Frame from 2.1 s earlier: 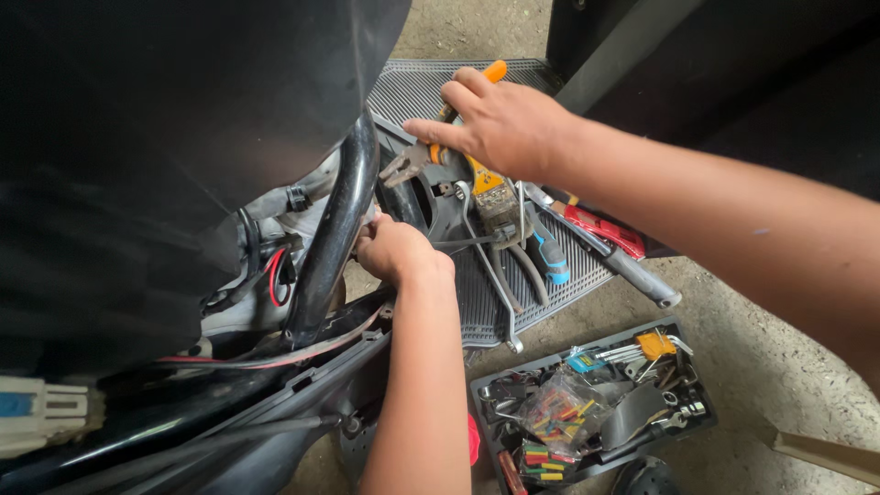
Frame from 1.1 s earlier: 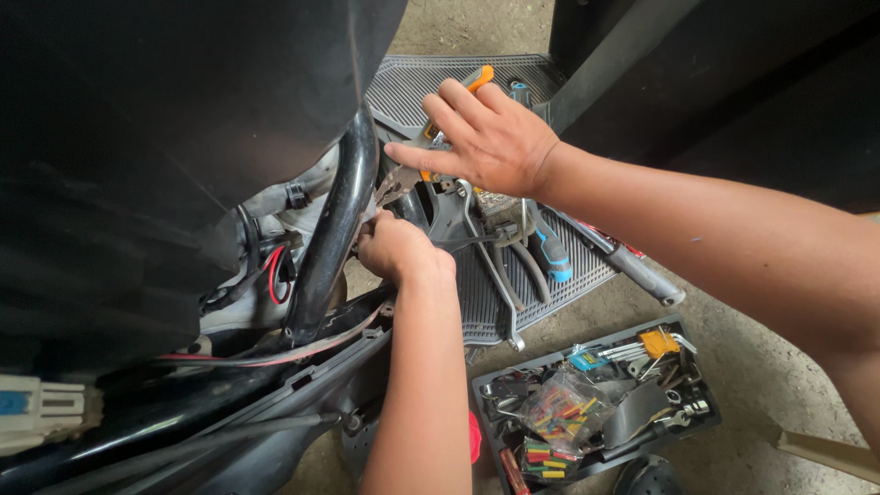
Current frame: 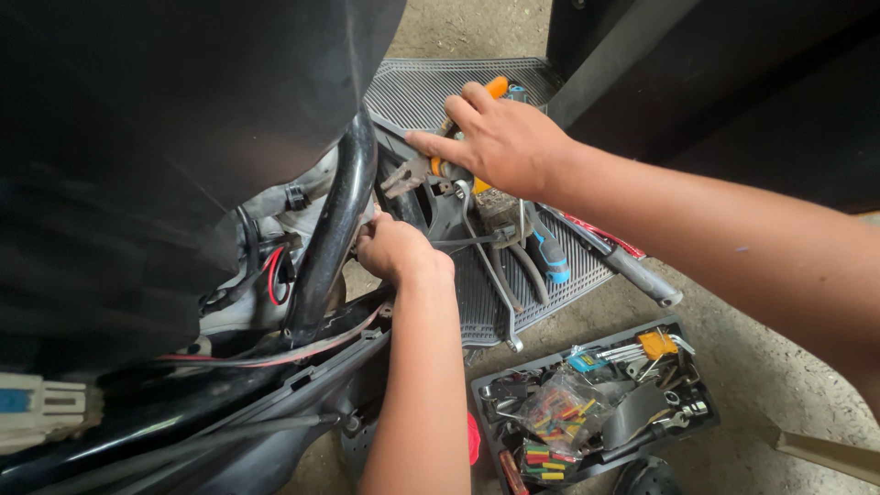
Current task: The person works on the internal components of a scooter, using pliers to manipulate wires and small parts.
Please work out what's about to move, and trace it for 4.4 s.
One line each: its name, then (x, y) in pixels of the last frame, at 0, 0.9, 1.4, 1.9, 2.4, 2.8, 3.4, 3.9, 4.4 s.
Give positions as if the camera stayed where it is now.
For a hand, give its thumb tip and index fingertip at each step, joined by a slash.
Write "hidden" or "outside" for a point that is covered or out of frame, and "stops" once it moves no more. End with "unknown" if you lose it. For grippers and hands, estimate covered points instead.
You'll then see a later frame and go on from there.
orange and grey pliers: (444, 155) (432, 161) (434, 160) (451, 187) (445, 167) (437, 163) (431, 161) (433, 170) (439, 161)
right hand: (468, 148)/(404, 134) (447, 142)/(383, 144) (446, 140)/(386, 140) (460, 204)/(458, 202) (481, 156)/(432, 138) (458, 155)/(396, 142) (449, 151)/(387, 141) (451, 156)/(404, 151) (474, 153)/(408, 146)

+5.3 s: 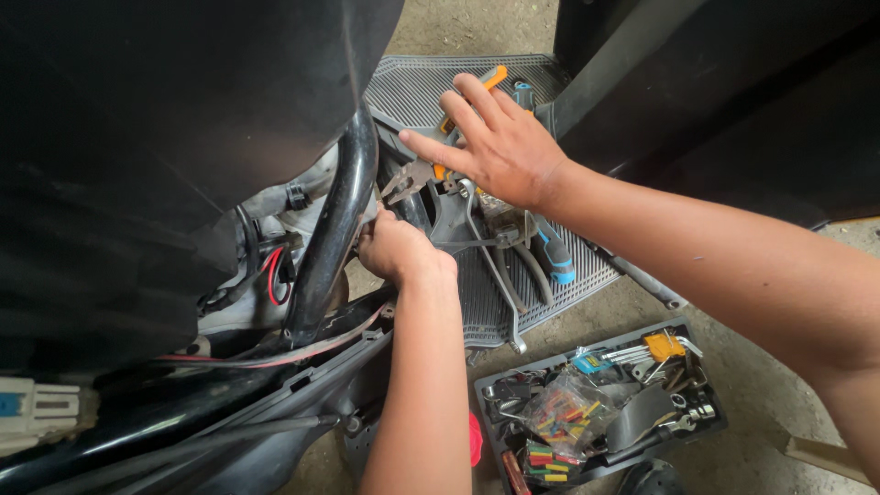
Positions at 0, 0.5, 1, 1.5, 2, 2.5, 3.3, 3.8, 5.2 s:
orange and grey pliers: (443, 159) (436, 159) (436, 157) (437, 166) (451, 178) (469, 133) (490, 142) stops
right hand: (463, 147)/(399, 135) (449, 144)/(387, 142) (446, 137)/(387, 137) (451, 148)/(403, 145) (477, 203)/(459, 193) (485, 154)/(463, 120) (404, 210)/(397, 198) (387, 226)/(386, 224) (397, 225)/(400, 221)

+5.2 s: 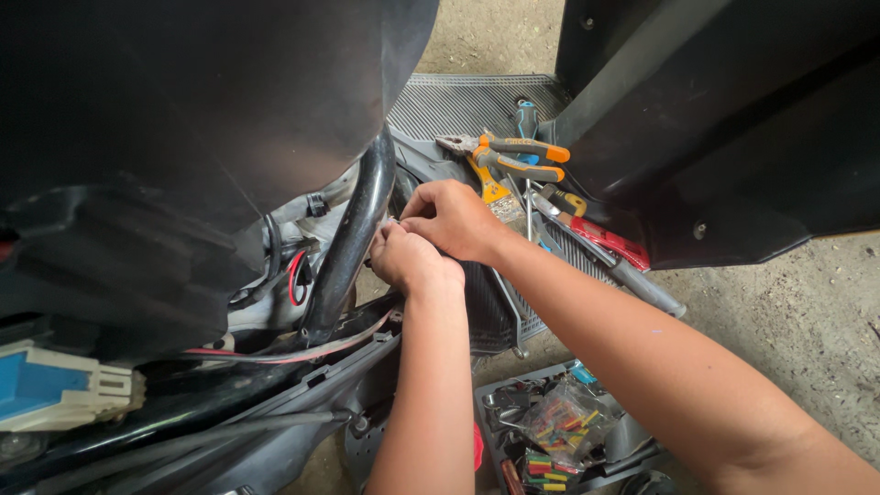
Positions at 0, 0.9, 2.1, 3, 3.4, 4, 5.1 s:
orange and grey pliers: (500, 151) (487, 146) (469, 134) (476, 123) (434, 180) (406, 172) (404, 173)
left hand: (386, 224)/(388, 208) (394, 220)/(395, 208) (380, 217)/(391, 218) (388, 227)/(392, 217) (389, 226)/(384, 222) (388, 216)/(367, 218) (386, 217)/(375, 210)
right hand: (407, 228)/(409, 223) (489, 180)/(504, 140) (503, 153)/(478, 107) (527, 150)/(472, 88) (500, 157)/(417, 163) (455, 154)/(402, 173) (426, 145)/(417, 156)

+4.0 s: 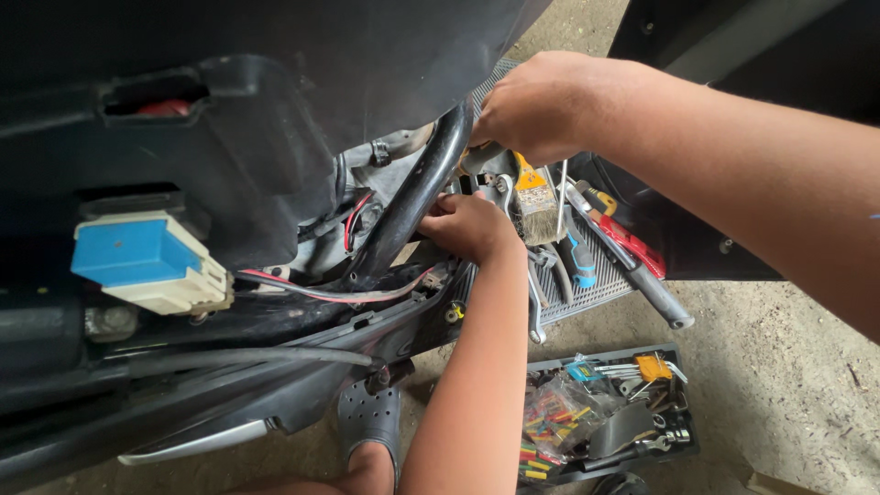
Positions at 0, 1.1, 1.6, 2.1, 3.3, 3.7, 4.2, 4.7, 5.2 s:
orange and grey pliers: (478, 148) (474, 150) (476, 146) (489, 135) (484, 130) (491, 124) (540, 122) (554, 132) (554, 132)
left hand: (440, 193)/(416, 193) (438, 194)/(425, 187) (437, 194)/(434, 190) (441, 194)/(438, 186) (442, 191)/(444, 184) stops
right hand: (528, 138)/(468, 151) (498, 127)/(484, 137) (518, 119)/(465, 143) (540, 115)/(469, 140) (520, 106)/(463, 140) (550, 103)/(467, 127) (567, 143)/(537, 96) (451, 186)/(450, 186) (436, 191)/(437, 198)

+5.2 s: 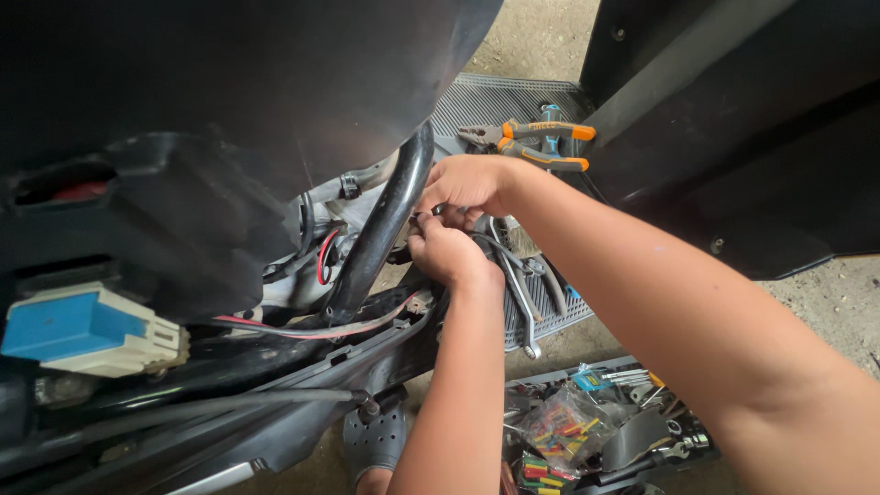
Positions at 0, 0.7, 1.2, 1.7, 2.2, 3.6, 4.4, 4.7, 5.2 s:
left hand: (422, 213)/(431, 202) (419, 215)/(430, 212) (420, 219)/(423, 214) (416, 214)/(425, 208) (419, 209)/(412, 205) (423, 213)/(428, 208) (422, 219)/(428, 209) (425, 220)/(430, 198) (400, 212)/(412, 202)
right hand: (418, 206)/(419, 213) (418, 220)/(407, 215) (420, 215)/(406, 205) (430, 212)/(412, 200) (427, 211)/(416, 199) (425, 215)/(416, 214) (427, 211)/(426, 211) (426, 218)/(424, 213) (431, 221)/(421, 212)

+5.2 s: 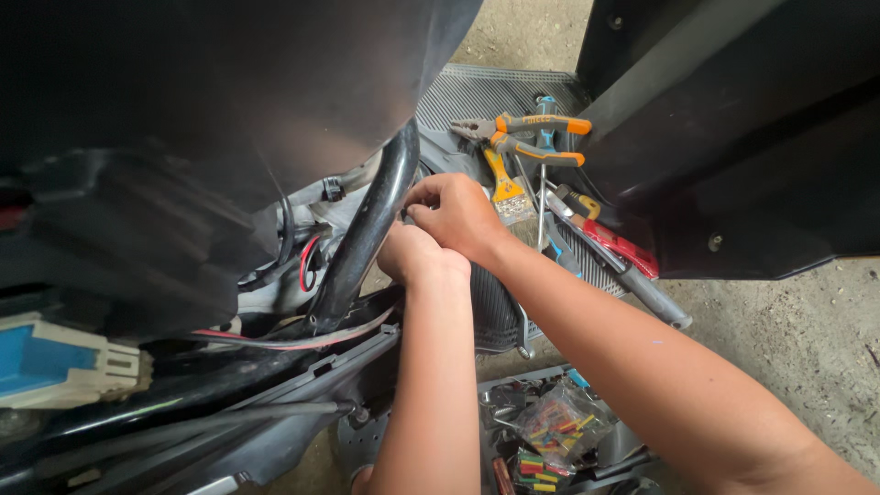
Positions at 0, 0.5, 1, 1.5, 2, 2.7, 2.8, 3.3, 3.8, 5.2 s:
orange and grey pliers: (517, 135) (517, 135) (517, 135) (517, 135) (517, 135) (517, 135) (517, 135) (517, 135) (508, 127) (450, 162)
left hand: (383, 204)/(396, 193) (382, 202)/(398, 190) (380, 202)/(394, 192) (376, 203)/(395, 190) (376, 209)/(394, 191) (376, 204)/(391, 189) (377, 204)/(390, 189) (411, 210)/(399, 199) (420, 213)/(409, 208) (435, 214)/(395, 204)
right hand: (415, 213)/(405, 204) (408, 210)/(408, 203) (411, 214)/(400, 200) (407, 214)/(402, 199) (409, 216)/(407, 207) (408, 212)/(401, 201) (408, 213)/(401, 201) (421, 213)/(419, 204) (509, 164)/(519, 126) (482, 160)/(422, 171)

